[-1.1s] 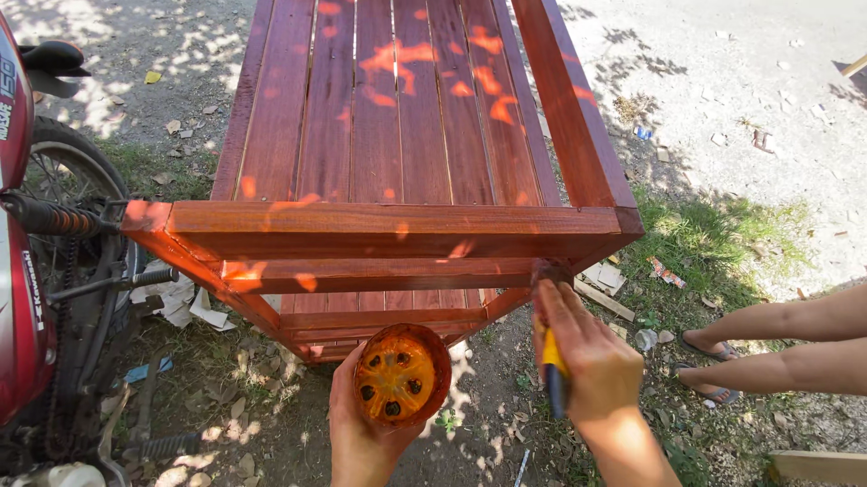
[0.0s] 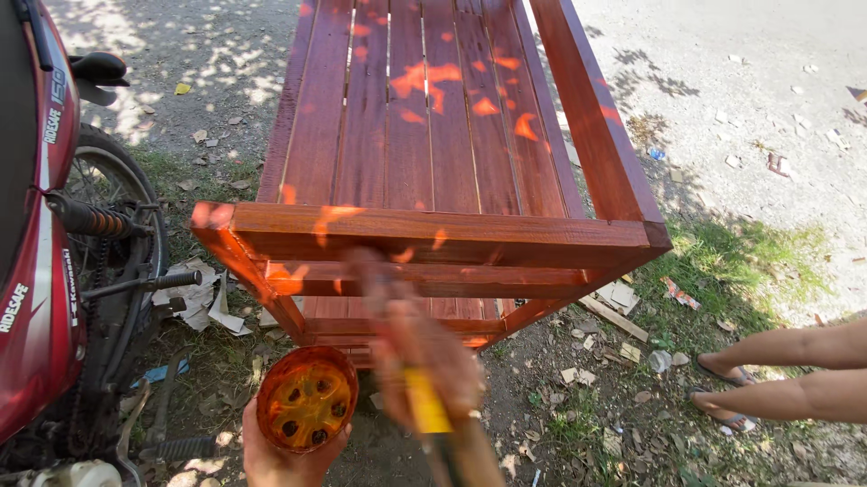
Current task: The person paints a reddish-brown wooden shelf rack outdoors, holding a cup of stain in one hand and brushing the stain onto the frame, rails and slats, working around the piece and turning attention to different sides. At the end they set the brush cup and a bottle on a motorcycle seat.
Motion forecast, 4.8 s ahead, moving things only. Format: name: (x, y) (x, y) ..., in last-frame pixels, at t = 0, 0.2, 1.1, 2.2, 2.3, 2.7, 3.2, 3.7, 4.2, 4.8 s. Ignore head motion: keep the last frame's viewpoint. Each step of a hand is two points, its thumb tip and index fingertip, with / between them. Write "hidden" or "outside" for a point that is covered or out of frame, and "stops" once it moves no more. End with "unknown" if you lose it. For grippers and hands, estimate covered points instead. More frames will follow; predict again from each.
orange-stained plastic cup: (308, 399) (327, 383) (226, 418) (263, 441) (267, 446) (275, 437) (35, 296) outside outside outside
paintbrush with yellow and black handle: (413, 372) (625, 362) (313, 362) (383, 392) (369, 404) (277, 432) outside outside outside outside
left hand: (341, 420)/(314, 367) (359, 412)/(298, 371) (263, 435)/(174, 422) (297, 456)/(200, 436) (308, 458)/(204, 435) (326, 451)/(207, 426) (132, 339)/outside outside outside outside
right hand: (493, 314)/(538, 282) (602, 322)/(641, 304) (300, 349)/(273, 334) (350, 388)/(349, 361) (330, 409)/(331, 375) (260, 425)/(261, 365) outside outside outside outside

